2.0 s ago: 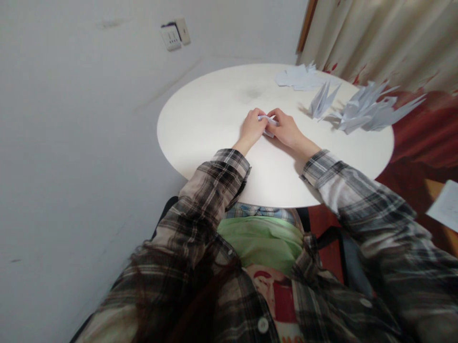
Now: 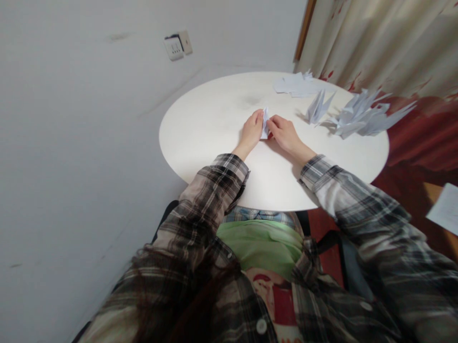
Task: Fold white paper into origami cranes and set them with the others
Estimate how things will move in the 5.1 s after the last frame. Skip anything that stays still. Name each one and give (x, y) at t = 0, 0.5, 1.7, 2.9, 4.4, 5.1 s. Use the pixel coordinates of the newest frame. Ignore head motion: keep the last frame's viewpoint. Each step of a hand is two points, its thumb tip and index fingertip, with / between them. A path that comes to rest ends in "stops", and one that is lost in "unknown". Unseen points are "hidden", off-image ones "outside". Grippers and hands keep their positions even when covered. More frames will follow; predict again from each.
left hand: (265, 109)/(267, 112) (265, 119)/(266, 115) (266, 112)/(262, 117) (266, 118)/(265, 122) stops

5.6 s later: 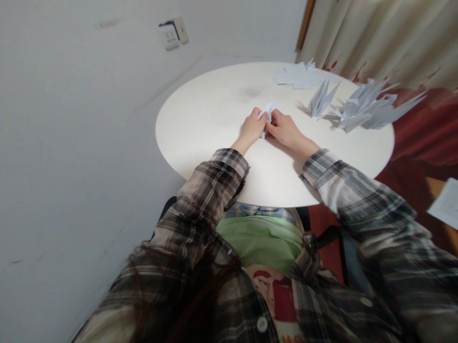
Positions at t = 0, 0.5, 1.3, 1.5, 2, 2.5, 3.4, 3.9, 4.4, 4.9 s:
right hand: (264, 123)/(265, 123) (263, 121)/(264, 122) (262, 123)/(264, 122) (262, 122)/(263, 122) (261, 121)/(265, 123) (264, 123)/(266, 123) (267, 115)/(268, 116) (267, 119)/(268, 120) (264, 124)/(267, 122) (266, 119)/(272, 120)

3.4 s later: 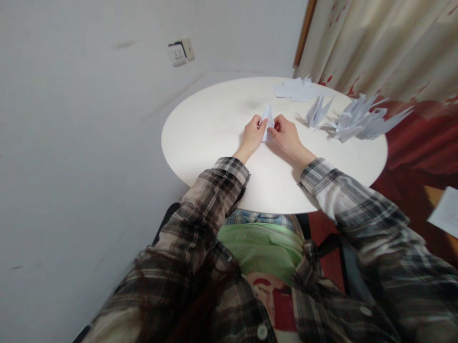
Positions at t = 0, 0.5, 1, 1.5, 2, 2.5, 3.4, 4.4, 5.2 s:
left hand: (269, 118)/(266, 125) (265, 116)/(264, 126) (260, 121)/(259, 125) (259, 118)/(259, 127) (260, 124)/(257, 124) (264, 122)/(260, 117) (261, 124)/(259, 127) (262, 122)/(262, 125) (260, 119)/(257, 117)
right hand: (267, 125)/(268, 126) (267, 129)/(268, 130) (264, 133)/(268, 131) (266, 129)/(272, 130) (266, 126)/(271, 128) (269, 126)/(276, 124) (264, 121)/(271, 125) (266, 126)/(275, 116) (264, 130)/(268, 125)

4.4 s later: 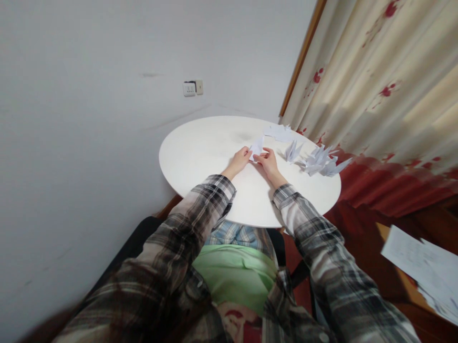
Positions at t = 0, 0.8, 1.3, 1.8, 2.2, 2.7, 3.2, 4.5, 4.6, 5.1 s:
left hand: (251, 152)/(251, 155) (250, 150)/(248, 148) (250, 154)/(250, 155) (247, 150)/(246, 152) (247, 149)/(246, 151) (247, 146)/(245, 147) (248, 149)/(241, 151) (245, 149)/(246, 147) (245, 149)/(245, 148) (248, 153)/(245, 152)

